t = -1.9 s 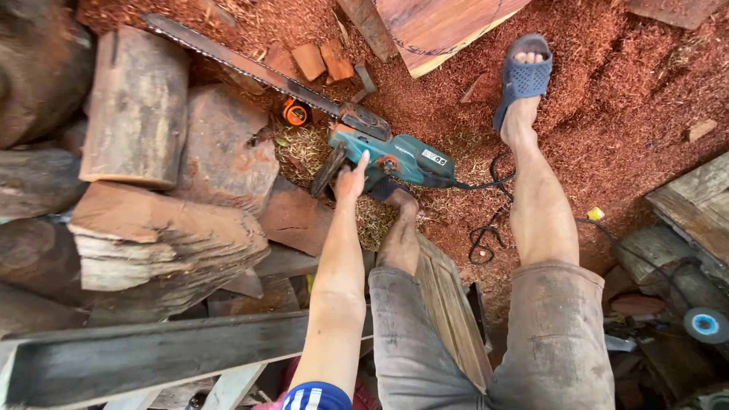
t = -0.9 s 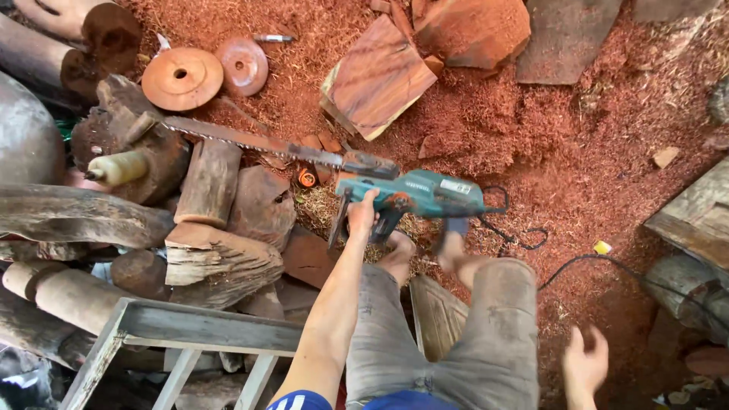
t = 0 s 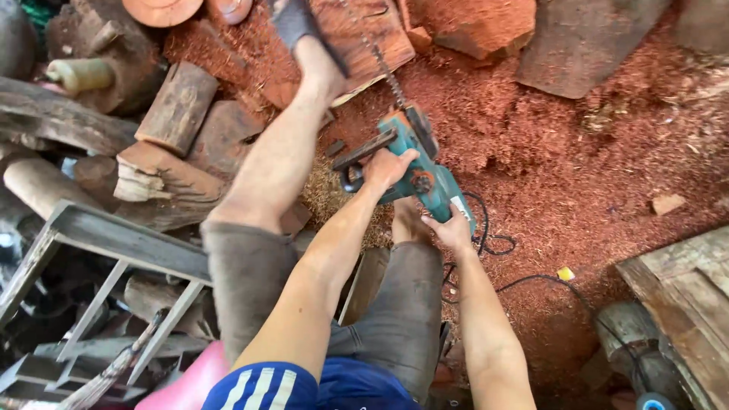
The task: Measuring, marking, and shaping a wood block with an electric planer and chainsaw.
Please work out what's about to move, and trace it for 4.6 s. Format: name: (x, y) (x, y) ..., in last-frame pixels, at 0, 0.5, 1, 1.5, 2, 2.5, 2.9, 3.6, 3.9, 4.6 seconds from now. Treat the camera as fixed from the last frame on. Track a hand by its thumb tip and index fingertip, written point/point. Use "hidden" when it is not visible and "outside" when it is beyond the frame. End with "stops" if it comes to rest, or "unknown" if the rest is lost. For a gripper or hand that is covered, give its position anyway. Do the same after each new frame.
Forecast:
teal electric chainsaw: (412, 148) (401, 125) (403, 115) (403, 121) stops
left hand: (414, 154)/(391, 158) (401, 125)/(384, 128) (402, 114)/(395, 131) (402, 118)/(396, 133) (402, 118)/(394, 132) (402, 117)/(394, 129) (400, 115)/(393, 127) (399, 113)/(389, 119) stops
right hand: (422, 219)/(449, 203) (412, 189)/(426, 181) (413, 181)/(422, 173) (415, 180)/(424, 171) (414, 181)/(422, 172) (414, 182)/(422, 174) (415, 181)/(422, 175) stops

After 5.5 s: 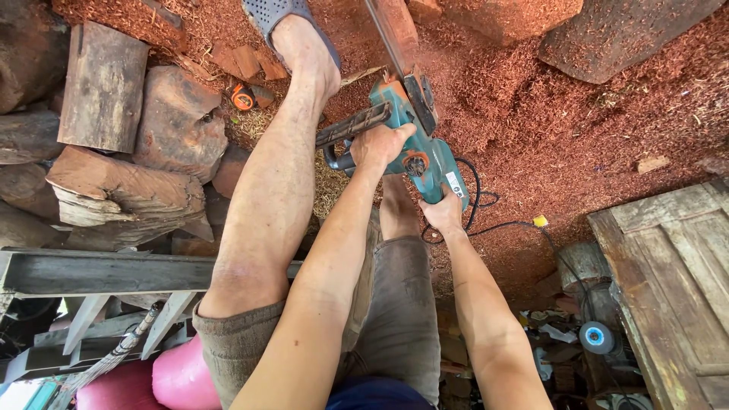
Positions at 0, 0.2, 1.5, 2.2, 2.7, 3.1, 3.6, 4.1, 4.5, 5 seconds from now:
teal electric chainsaw: (407, 121) (406, 121) (404, 119) (402, 118) (400, 119) (402, 118) (404, 114) (406, 118) (412, 119) (425, 124)
left hand: (413, 131)/(390, 133) (413, 130)/(390, 135) (412, 126)/(387, 133) (412, 127)/(385, 132) (412, 127)/(386, 134) (414, 126)/(387, 133) (416, 122)/(395, 139) (418, 121)/(397, 139) (424, 123)/(402, 142) (439, 127)/(407, 136)
right hand: (420, 201)/(431, 189) (420, 201)/(432, 189) (419, 204)/(430, 192) (418, 206)/(429, 193) (417, 207)/(429, 194) (416, 207)/(429, 193) (417, 207)/(432, 193) (418, 210)/(434, 196) (423, 208)/(436, 198) (437, 195)/(446, 182)

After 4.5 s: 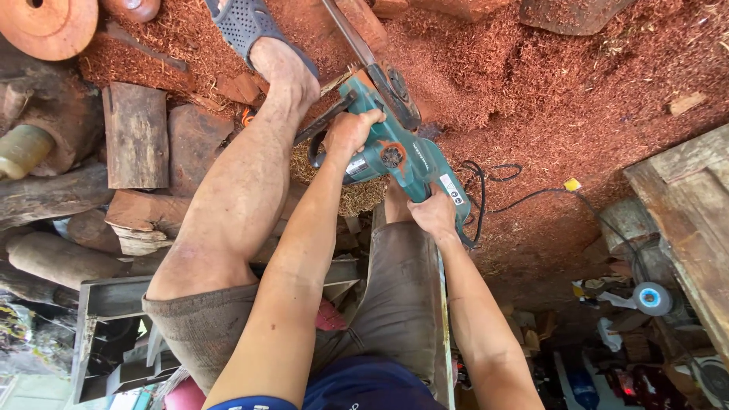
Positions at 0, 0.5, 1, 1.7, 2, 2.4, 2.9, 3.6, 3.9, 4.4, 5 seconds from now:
teal electric chainsaw: (378, 114) (397, 115) (397, 111) (400, 108) (402, 106) (403, 107) (406, 100) (423, 103) (442, 91) (423, 111) (388, 142)
left hand: (384, 116)/(370, 138) (409, 116)/(384, 131) (412, 110)/(385, 126) (416, 106)/(394, 116) (413, 105)/(398, 119) (415, 107)/(400, 116) (417, 103)/(392, 112) (443, 118)/(428, 112) (459, 113)/(432, 120) (372, 183)/(355, 169) (349, 190)/(345, 170)
right hand: (411, 199)/(425, 187) (430, 183)/(439, 168) (432, 171)/(438, 153) (435, 173)/(441, 157) (431, 178)/(441, 157) (434, 172)/(441, 154) (436, 164)/(442, 146) (443, 157)/(458, 139) (451, 148)/(477, 134) (446, 158)/(452, 141) (333, 41)/outside

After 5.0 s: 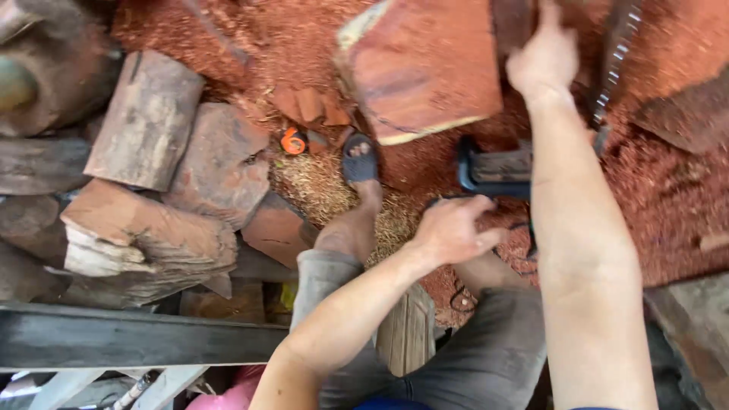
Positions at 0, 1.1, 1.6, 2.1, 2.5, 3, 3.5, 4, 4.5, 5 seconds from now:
square reddish wood block with drawn circle: (421, 63) (477, 19) (445, 36) (449, 96) (452, 115) (444, 130) (403, 146) (349, 126) (353, 119) (372, 103)
left hand: (501, 231)/(485, 204) (390, 97)/(389, 63) (341, 135)/(344, 98) (370, 213)/(353, 160) (374, 158)/(395, 126) (370, 172)/(380, 146) (353, 164)/(341, 99) (299, 132)/(296, 89) (285, 114)/(297, 87) (278, 128)/(311, 78)
right hand: (513, 56)/(546, 4) (497, 83)/(515, 59) (465, 130)/(505, 89) (450, 185)/(488, 174) (448, 197)/(509, 183) (436, 195)/(497, 178) (389, 209)/(432, 209) (369, 195)/(397, 167) (398, 184)/(420, 147) (410, 159)/(470, 97)

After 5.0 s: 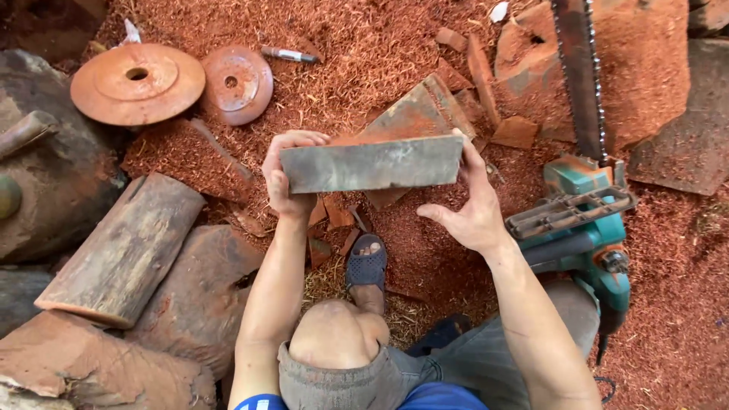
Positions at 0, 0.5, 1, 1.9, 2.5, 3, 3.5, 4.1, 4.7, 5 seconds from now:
square reddish wood block with drawn circle: (371, 163) (397, 183) (398, 182) (402, 202) (392, 213) (392, 213) (392, 213) (392, 213) (392, 213) (405, 196)
orange tape measure: (281, 267) (281, 267) (281, 267) (291, 313) (357, 328) (341, 343) (285, 283) (316, 229) (313, 226) (302, 244)
left hand: (282, 180)/(312, 141) (293, 222)/(301, 173) (352, 215)/(335, 203) (303, 324)/(287, 298) (368, 350)/(365, 304) (353, 343)/(354, 309) (308, 281)/(303, 273) (327, 226)/(320, 231) (325, 219)/(319, 223) (311, 224)/(311, 222)
right hand: (419, 212)/(465, 137) (435, 207)/(466, 148) (465, 192)/(478, 166) (461, 233)/(471, 205) (364, 330)/(364, 326) (362, 328)/(366, 331) (454, 241)/(452, 245) (480, 209)/(481, 210) (483, 215)/(482, 213) (466, 230)/(466, 218)

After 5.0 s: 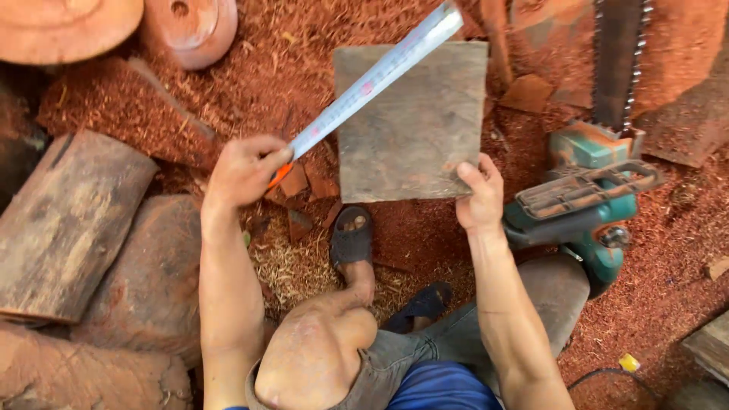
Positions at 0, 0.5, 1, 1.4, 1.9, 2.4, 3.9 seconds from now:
square reddish wood block with drawn circle: (410, 120) (449, 30) (455, 101) (455, 101) (419, 127) (415, 130) (416, 98)
orange tape measure: (277, 174) (239, 148) (333, 196) (339, 196) (335, 216) (330, 214) (269, 121)
left hand: (287, 150)/(287, 147) (237, 117)/(241, 114) (339, 185)/(330, 192) (344, 185)/(333, 192) (343, 212)/(336, 218) (335, 204)/(330, 214) (290, 115)/(271, 115)
right hand: (466, 167)/(465, 152) (438, 127)/(462, 100) (399, 190)/(400, 184) (432, 218)/(444, 209) (425, 205)/(433, 182) (413, 212)/(459, 179) (458, 176)/(486, 135)

